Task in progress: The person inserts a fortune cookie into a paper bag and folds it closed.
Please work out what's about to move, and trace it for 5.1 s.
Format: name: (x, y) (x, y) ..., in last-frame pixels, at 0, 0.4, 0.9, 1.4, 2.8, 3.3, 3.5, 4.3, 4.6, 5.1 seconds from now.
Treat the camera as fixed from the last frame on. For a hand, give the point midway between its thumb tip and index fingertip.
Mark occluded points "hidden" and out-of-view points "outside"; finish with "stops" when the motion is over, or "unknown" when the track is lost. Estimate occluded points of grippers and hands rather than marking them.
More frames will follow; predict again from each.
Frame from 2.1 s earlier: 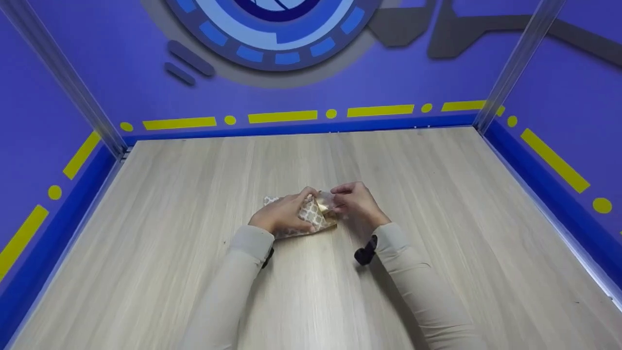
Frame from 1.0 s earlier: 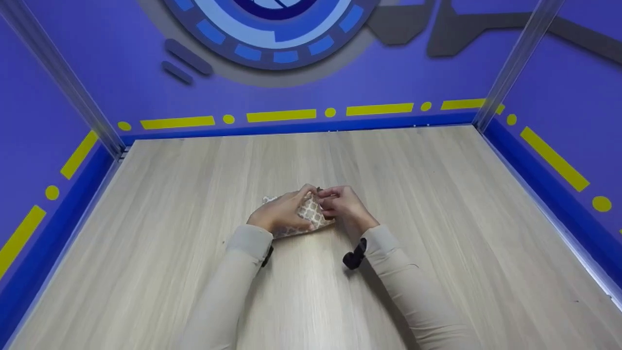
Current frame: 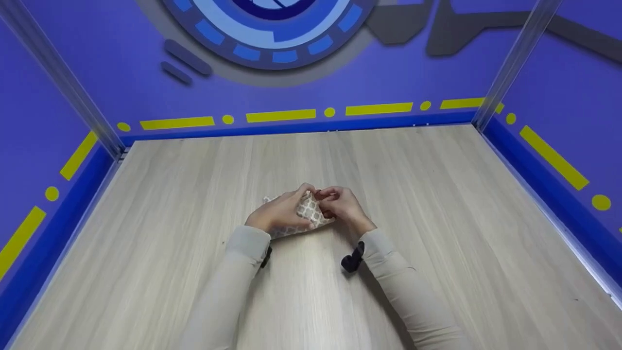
brown and white patterned paper bag: (303, 214) (303, 214) (303, 214) (304, 212) (300, 218) (300, 216) (301, 215) (313, 200) (317, 201) (320, 199)
left hand: (318, 213) (318, 212) (318, 212) (321, 213) (311, 211) (311, 206) (311, 203) (304, 180) (306, 182) (301, 185)
right hand: (323, 205) (329, 190) (334, 180) (332, 180) (337, 195) (337, 199) (333, 199) (339, 175) (341, 174) (345, 172)

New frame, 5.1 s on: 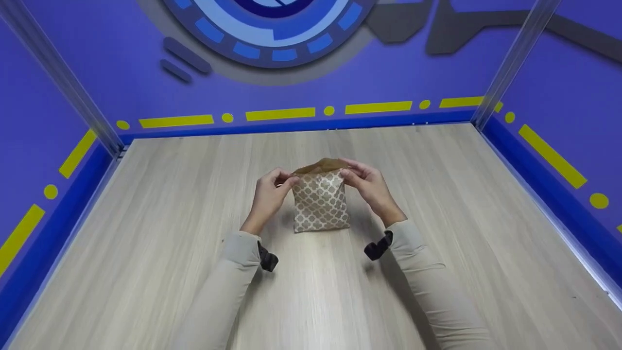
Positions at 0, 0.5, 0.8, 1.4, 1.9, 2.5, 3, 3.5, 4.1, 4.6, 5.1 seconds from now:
brown and white patterned paper bag: (320, 197) (321, 197) (319, 198) (316, 211) (321, 213) (319, 205) (317, 213) (317, 212) (316, 212) (316, 215) (317, 220)
left hand: (301, 183) (309, 181) (309, 181) (310, 181) (309, 184) (311, 187) (312, 189) (311, 188) (309, 190) stops
right hand: (345, 170) (343, 170) (334, 179) (322, 190) (324, 192) (322, 189) (322, 196) (325, 188) (334, 180) (336, 185) (337, 192)

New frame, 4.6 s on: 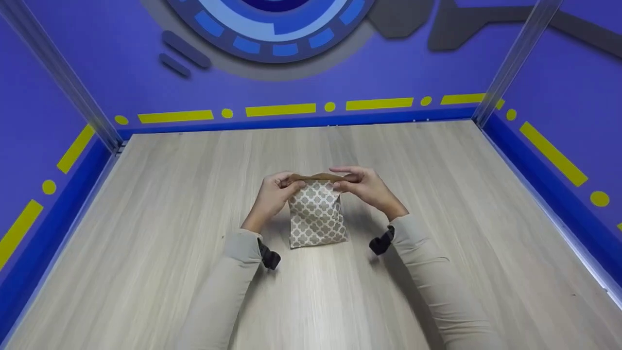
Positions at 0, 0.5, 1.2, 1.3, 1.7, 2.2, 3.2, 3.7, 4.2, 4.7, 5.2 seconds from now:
brown and white patterned paper bag: (317, 212) (318, 217) (320, 222) (320, 223) (322, 226) (324, 222) (320, 220) stops
left hand: (310, 185) (309, 189) (307, 197) (308, 198) (313, 202) (316, 197) (313, 192) (312, 194) (309, 191) (305, 189) (301, 188)
right hand: (337, 182) (338, 189) (340, 196) (341, 196) (338, 199) (329, 192) (328, 192) (333, 194) (343, 190) stops

